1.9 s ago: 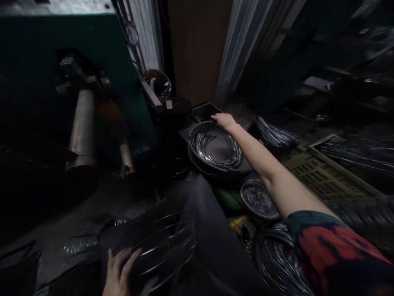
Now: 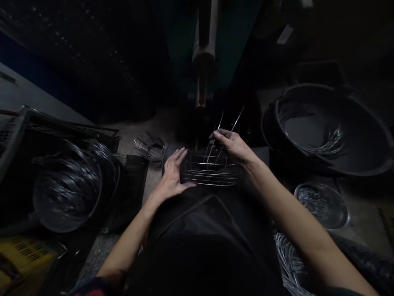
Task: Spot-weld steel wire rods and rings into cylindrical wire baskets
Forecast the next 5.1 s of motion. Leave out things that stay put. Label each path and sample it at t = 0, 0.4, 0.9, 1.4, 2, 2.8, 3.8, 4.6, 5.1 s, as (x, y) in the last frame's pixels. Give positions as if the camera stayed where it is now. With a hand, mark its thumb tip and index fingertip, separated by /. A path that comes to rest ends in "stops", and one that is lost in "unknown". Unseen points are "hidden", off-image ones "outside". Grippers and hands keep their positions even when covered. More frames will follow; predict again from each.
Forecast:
oval wire basket: (211, 170) (210, 159) (209, 137) (207, 128) (202, 123) (204, 123) (192, 119) (201, 131) (209, 172)
pair of curved handle wires: (225, 134) (213, 128) (216, 101) (211, 99) (204, 103) (212, 101) hidden (212, 100) (237, 104)
left hand: (199, 182)/(189, 150) (199, 168)/(189, 140) (199, 147)/(185, 112) (199, 137)/(180, 99) (197, 131)/(178, 90) (195, 126)/(179, 80) (184, 125)/(161, 83) (187, 140)/(177, 102) (209, 194)/(216, 185)
right hand: (211, 130)/(211, 138) (205, 121)/(209, 123) (205, 90)/(211, 94) (200, 81)/(209, 87) (198, 77)/(208, 83) (212, 66)/(214, 83) unknown

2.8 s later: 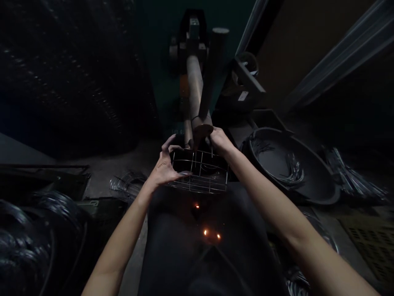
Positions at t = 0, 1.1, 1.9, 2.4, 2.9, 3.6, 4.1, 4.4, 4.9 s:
oval wire basket: (199, 171) (188, 170) (197, 180) (217, 236) (220, 233) (212, 230) (215, 206) (212, 188) (202, 173)
pair of curved handle wires: (203, 148) hidden (203, 148) (229, 156) (199, 171) (205, 178) (213, 162) (212, 148) (203, 147)
left hand: (191, 175)/(173, 135) (179, 174)/(155, 136) (183, 190)/(173, 154) (220, 265)/(231, 258) (213, 214)/(215, 197) (199, 253)/(193, 218) (203, 212)/(190, 186) (201, 192)/(182, 166) (195, 176)/(175, 149)

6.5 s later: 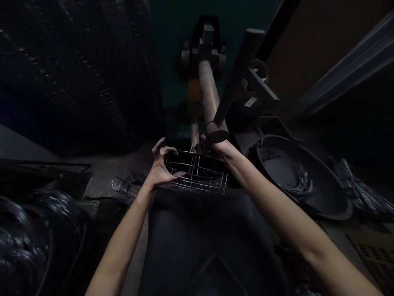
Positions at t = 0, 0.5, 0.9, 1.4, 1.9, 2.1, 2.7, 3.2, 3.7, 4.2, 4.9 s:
oval wire basket: (196, 173) (204, 182) (221, 198) (244, 255) outside (224, 294) outside (228, 289) (228, 286) (232, 280) outside
pair of curved handle wires: (200, 154) (211, 151) (223, 172) (248, 183) (214, 184) (211, 179) (204, 162) (205, 155) (204, 154) (207, 154) (280, 179)
left hand: (187, 173)/(165, 139) (190, 190)/(182, 157) (210, 193)/(214, 189) (219, 192)/(212, 202) (194, 188)/(196, 175) (193, 184)/(196, 174) (193, 169)/(195, 164) (194, 160)/(194, 157) (193, 160)/(190, 163) (196, 158)/(192, 163) (188, 221)/(187, 215)
right hand: (196, 137)/(205, 136) (216, 124)/(218, 127) (206, 209)/(202, 206) (280, 195)/(260, 179) (240, 198)/(232, 185) (231, 190)/(221, 176) (228, 173)/(213, 159) (226, 164)/(213, 152) (221, 161)/(213, 154) (221, 160)/(220, 158) (323, 221)/(306, 221)

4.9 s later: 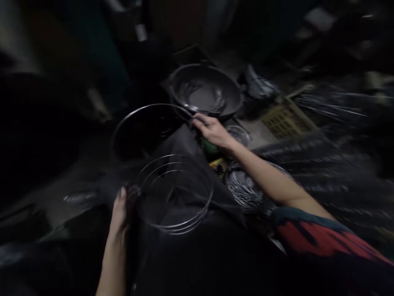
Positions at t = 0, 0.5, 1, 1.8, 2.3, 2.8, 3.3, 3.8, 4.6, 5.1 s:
oval wire basket: (175, 194) (155, 176) (138, 162) (104, 166) (96, 169) (92, 169) (89, 168) (82, 166) (127, 169) (132, 156)
pair of curved handle wires: (154, 107) (151, 113) (148, 117) (121, 129) (112, 131) (102, 131) (102, 130) (95, 127) (132, 132) (130, 122)
short wire piece: hidden hidden hidden (119, 127) (104, 130) (98, 127) (98, 125) (96, 124) (109, 132) hidden
right hand: (189, 121)/(188, 127) (226, 126)/(221, 125) (230, 135)/(229, 135) (118, 128)/(129, 130) (102, 133)/(115, 132) (96, 128)/(109, 129) (102, 125)/(106, 127) (83, 152)/(96, 153) (145, 168)/(145, 169) (165, 175)/(165, 172)

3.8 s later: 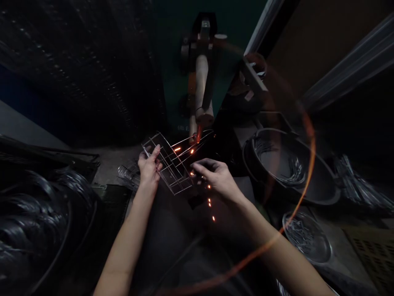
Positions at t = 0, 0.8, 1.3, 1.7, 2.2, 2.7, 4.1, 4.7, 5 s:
oval wire basket: (167, 164) (187, 185) (193, 175) (195, 171) (192, 189) (192, 188) (176, 176) (173, 178) (172, 177)
pair of curved handle wires: (194, 143) (212, 160) (211, 150) (221, 156) (215, 171) (222, 181) (205, 156) (198, 156) (198, 155)
short wire piece: (196, 141) (196, 149) hidden hidden hidden hidden hidden hidden hidden
short wire piece: hidden hidden hidden hidden hidden hidden (219, 163) (202, 150) (201, 148)
left hand: (160, 147)/(152, 149) (169, 179)/(185, 185) (190, 173)/(188, 172) (198, 173)/(187, 168) (192, 195)/(183, 186) (187, 199)/(183, 184) (170, 181)/(167, 172) (164, 180)/(163, 176) (163, 179)/(163, 176)
right hand: (193, 164)/(193, 166) (207, 199)/(204, 198) (213, 215)/(211, 211) (165, 218)/(165, 213) (193, 252)/(187, 237) (239, 182)/(229, 179) (222, 164)/(222, 168) (202, 152)/(205, 153) (201, 150)/(205, 153)

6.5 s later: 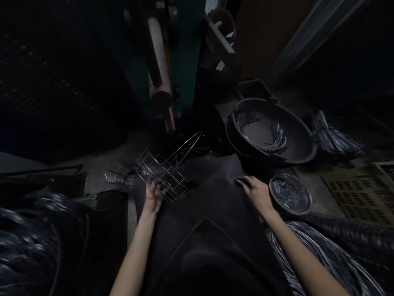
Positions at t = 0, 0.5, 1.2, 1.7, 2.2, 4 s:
oval wire basket: (163, 175) (162, 174) (154, 174) (154, 175) (153, 176) hidden
pair of curved handle wires: (187, 148) (187, 149) (177, 146) (175, 144) (173, 145) hidden
short wire piece: (236, 179) (193, 145) (177, 139) (173, 135) (173, 136) hidden
left hand: (154, 182)/(154, 175) (153, 183)/(151, 176) (145, 180)/(146, 176) (141, 177)/(144, 176) (139, 177)/(142, 176) unknown
right hand: (238, 181)/(236, 182) (194, 146)/(196, 149) (177, 140)/(182, 142) (173, 137)/(180, 139) (172, 137)/(179, 139) unknown

